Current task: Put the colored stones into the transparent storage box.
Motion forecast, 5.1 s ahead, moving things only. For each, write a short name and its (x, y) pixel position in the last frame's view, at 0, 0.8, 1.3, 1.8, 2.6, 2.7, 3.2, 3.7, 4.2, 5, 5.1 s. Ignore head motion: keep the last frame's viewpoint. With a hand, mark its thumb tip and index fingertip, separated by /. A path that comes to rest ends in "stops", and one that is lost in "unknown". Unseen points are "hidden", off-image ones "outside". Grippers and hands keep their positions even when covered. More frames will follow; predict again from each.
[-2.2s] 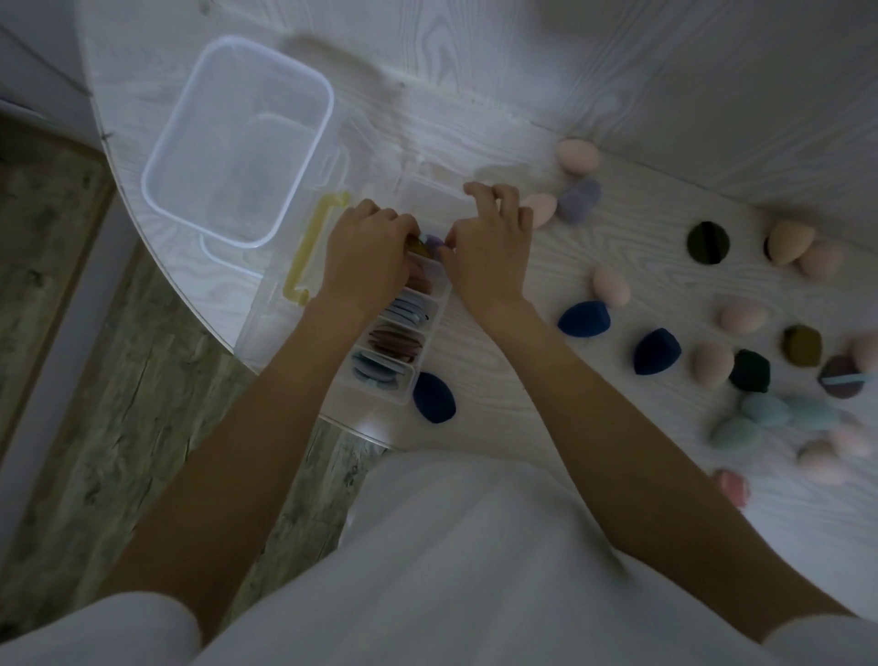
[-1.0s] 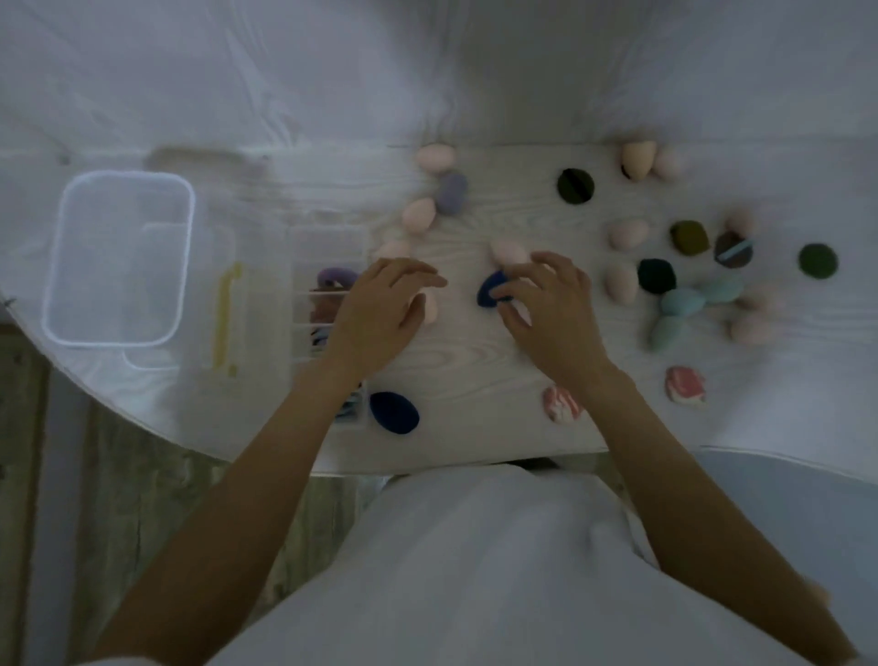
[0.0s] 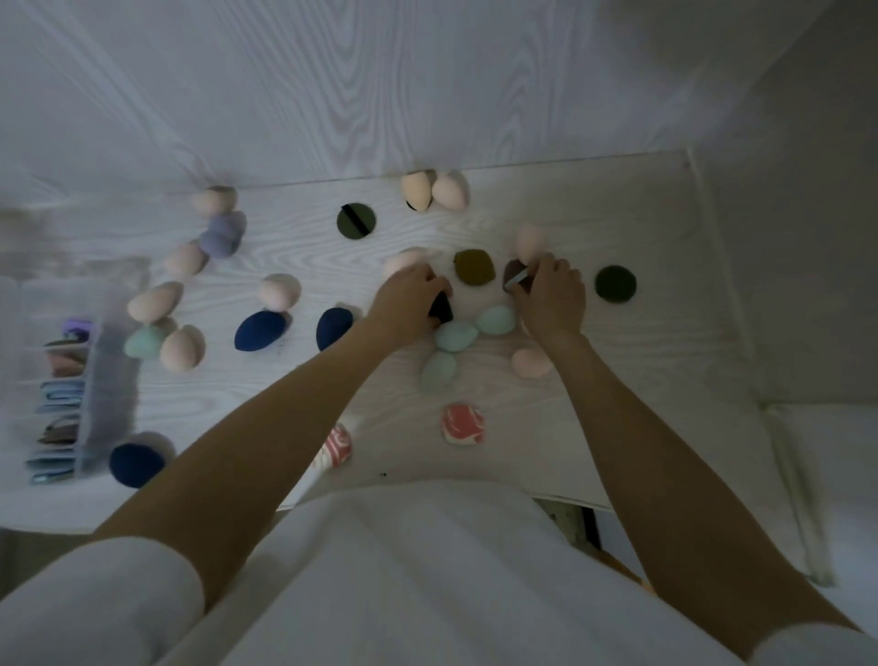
dark teal puff: (440, 308) (109, 373) (67, 295) (94, 306) (80, 310) stops
brown puff with light blue strap: (517, 277) (218, 344) (112, 319) (62, 315) (93, 311) (79, 312) (63, 360) (67, 345) (67, 336) (60, 329) (33, 347)
left hand: (441, 315)/(447, 285) (104, 379)/(97, 365) (40, 296)/(51, 278) (53, 307)/(63, 303) (24, 333)/(44, 314) (13, 346)/(23, 327) (33, 439)/(33, 425) (26, 397)/(23, 367) (54, 387)/(37, 363) (56, 385)/(61, 367) (49, 387)/(58, 367)
right hand: (513, 282)/(539, 270) (228, 341)/(228, 326) (125, 315)/(126, 307) (81, 309)/(58, 300) (104, 306)/(103, 295) (91, 309)/(89, 298) (60, 357)/(81, 350) (73, 347)/(80, 334) (69, 337)/(82, 323) (69, 326)/(76, 320) (43, 341)/(50, 336)

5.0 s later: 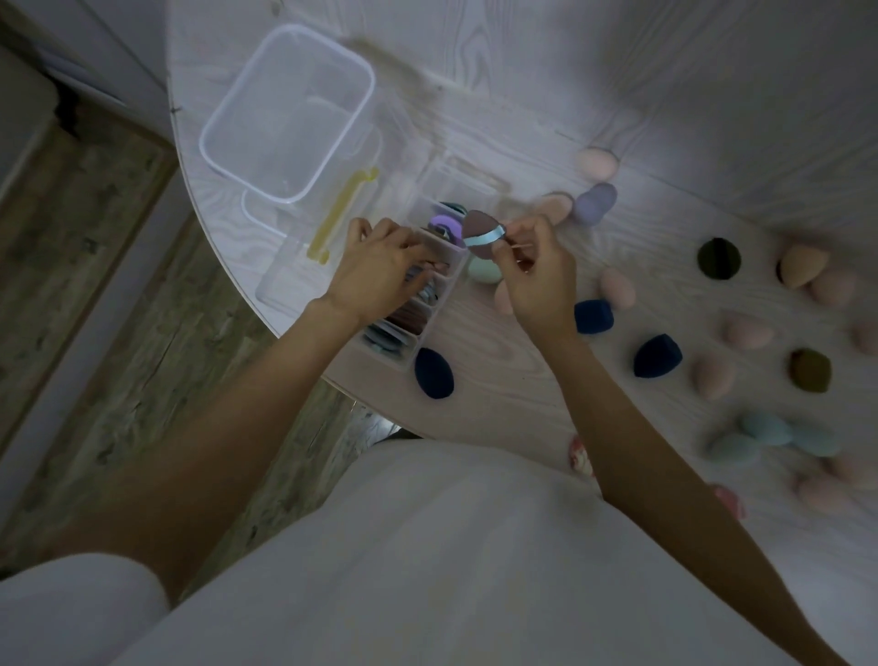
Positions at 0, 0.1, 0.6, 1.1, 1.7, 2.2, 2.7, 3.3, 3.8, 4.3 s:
brown puff with light blue strap: (481, 233) (452, 237) (434, 257) (439, 251) stops
red and white marbled puff: (580, 456) (580, 456) (580, 456) (580, 456) (580, 456) (580, 456) (607, 463) (397, 304) (403, 321) (410, 313)
red and white marbled puff with pink strap: (728, 501) (728, 501) (728, 501) (728, 501) (728, 501) (752, 510) (714, 466) (503, 303) (464, 286) (469, 293)
left hand: (427, 272)/(431, 255) (421, 270)/(431, 255) (421, 266)/(414, 266) (429, 275)/(439, 267) (700, 506)/(717, 468) (687, 495)/(703, 465) (601, 468)/(596, 448) (383, 305)/(396, 295) (393, 318)/(405, 314) (394, 310)/(408, 303)
right hand: (499, 239)/(503, 235) (472, 240)/(476, 237) (452, 254)/(448, 255) (527, 284)/(516, 278) (755, 534)/(783, 501) (729, 515)/(757, 500) (708, 467)/(717, 447) (506, 306)/(509, 294) (469, 293)/(473, 279) (474, 297)/(478, 285)

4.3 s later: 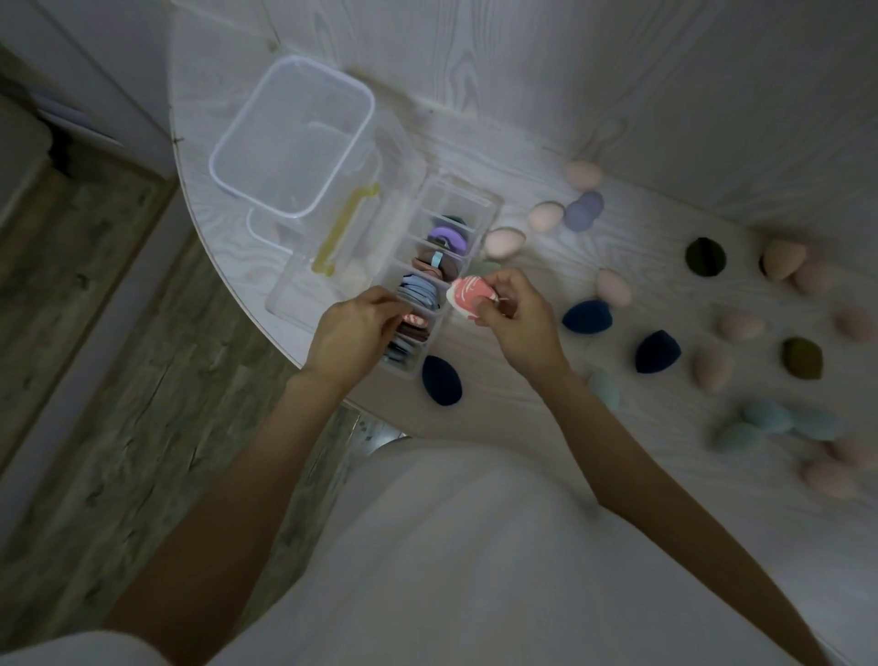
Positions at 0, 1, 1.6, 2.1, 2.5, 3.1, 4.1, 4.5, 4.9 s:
red and white marbled puff: (413, 320) (398, 324) (400, 324) (394, 325) (398, 325) stops
red and white marbled puff with pink strap: (471, 295) (403, 316) (401, 316) (396, 317) (400, 317) (407, 317) stops
olive yellow puff: (803, 357) (803, 357) (803, 357) (803, 357) (803, 357) (803, 357) (707, 363) (439, 244) (417, 200)
round dark green puff: outside outside outside outside outside outside (760, 370) (567, 262) (458, 196)
left hand: (398, 318)/(410, 311) (384, 327)/(383, 328) (382, 330)/(387, 324) (381, 332)/(384, 328) (448, 313)/(445, 310) (817, 376)/(831, 367) (718, 364)/(729, 350) (428, 248)/(444, 225) (408, 201)/(414, 184)
right hand: (475, 300)/(479, 288) (419, 317)/(421, 321) (412, 310)/(412, 310) (407, 319)/(402, 317) (496, 315)/(485, 315) outside (776, 377)/(776, 364) (577, 267)/(584, 251) (469, 204)/(469, 200)

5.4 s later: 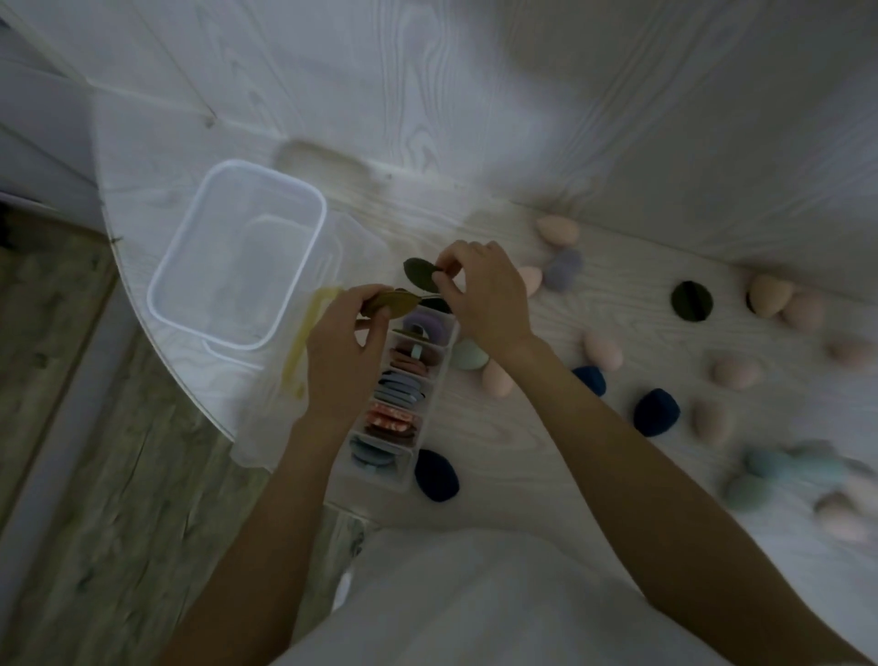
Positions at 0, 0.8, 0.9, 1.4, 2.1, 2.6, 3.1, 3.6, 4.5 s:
olive yellow puff: (392, 302) (389, 312) (389, 313) (388, 306) (414, 307) (409, 306) (410, 349) (419, 358) (430, 355)
round dark green puff: (424, 275) (428, 298) (427, 301) (436, 321) stops
clear compartment box with yellow handle: (403, 376) (403, 376) (403, 376) (403, 376) (403, 376) (403, 376) (393, 406) stops
left hand: (381, 306)/(383, 289) (381, 314)/(383, 296) (380, 316)/(383, 296) (379, 309)/(381, 289) (398, 305)/(405, 291) (402, 307)/(409, 293) (395, 345)/(406, 333) (406, 354)/(412, 349) (412, 363)/(414, 355)
right hand: (437, 270)/(442, 267) (440, 288)/(444, 291) (438, 288)/(444, 293) (438, 312)/(451, 324) (435, 329)/(438, 324) (425, 323)/(426, 332) (420, 356)/(422, 359) (430, 369)/(427, 365) (446, 361)/(453, 364)

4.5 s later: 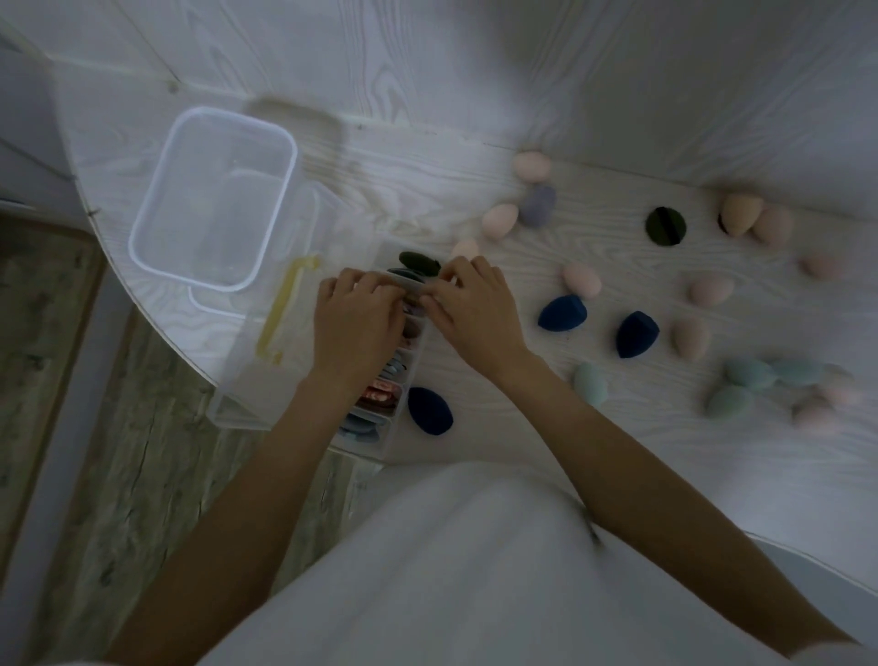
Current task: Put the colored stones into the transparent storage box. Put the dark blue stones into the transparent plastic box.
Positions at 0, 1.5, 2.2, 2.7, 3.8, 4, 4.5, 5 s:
round green puff with black strap: (665, 227) (497, 274) (444, 244) (405, 259) (416, 266) (416, 266) (416, 266) hidden
clear compartment box with yellow handle: (390, 350) (390, 350) (390, 350) (390, 350) (390, 350) (390, 350) (387, 335) (385, 281)
left hand: (397, 299)/(399, 294) (410, 292)/(394, 263) (413, 287)/(415, 263) (403, 286)/(404, 277) (292, 328)/(267, 280) (289, 359)/(222, 323) (408, 414)/(401, 373) (402, 354)/(392, 316)
right hand: (430, 295)/(437, 300) (511, 275)/(509, 259) (460, 248)/(461, 238) (418, 254)/(417, 253) (424, 291)/(423, 254) (423, 311)/(430, 263) (440, 330)/(450, 285) (427, 312)/(417, 263)

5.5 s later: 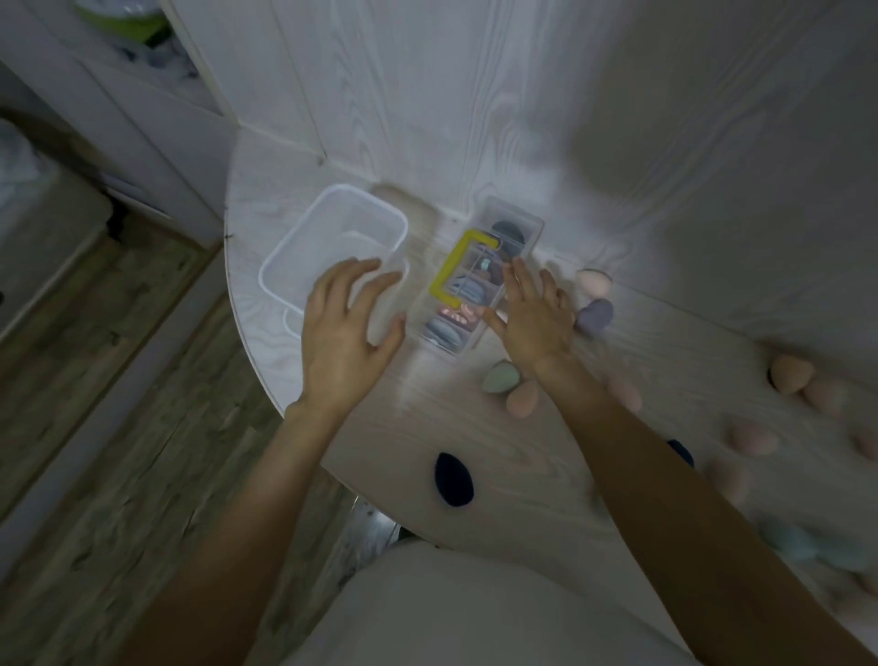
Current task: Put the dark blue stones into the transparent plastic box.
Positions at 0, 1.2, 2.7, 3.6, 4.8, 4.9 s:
clear plastic box with white-rimmed lid: (335, 249) (387, 420) (395, 412) (396, 423) (455, 430) (457, 433)
left hand: (400, 304)/(389, 269) (379, 492)/(305, 417) (381, 468)/(307, 424) (337, 452)/(320, 408) (420, 449)/(380, 396) (424, 463)/(394, 409)
right hand: (485, 305)/(511, 262) (451, 428)/(448, 414) (437, 424)/(467, 380) (423, 278)/(417, 274) (531, 448)/(536, 429) (520, 479)/(524, 453)

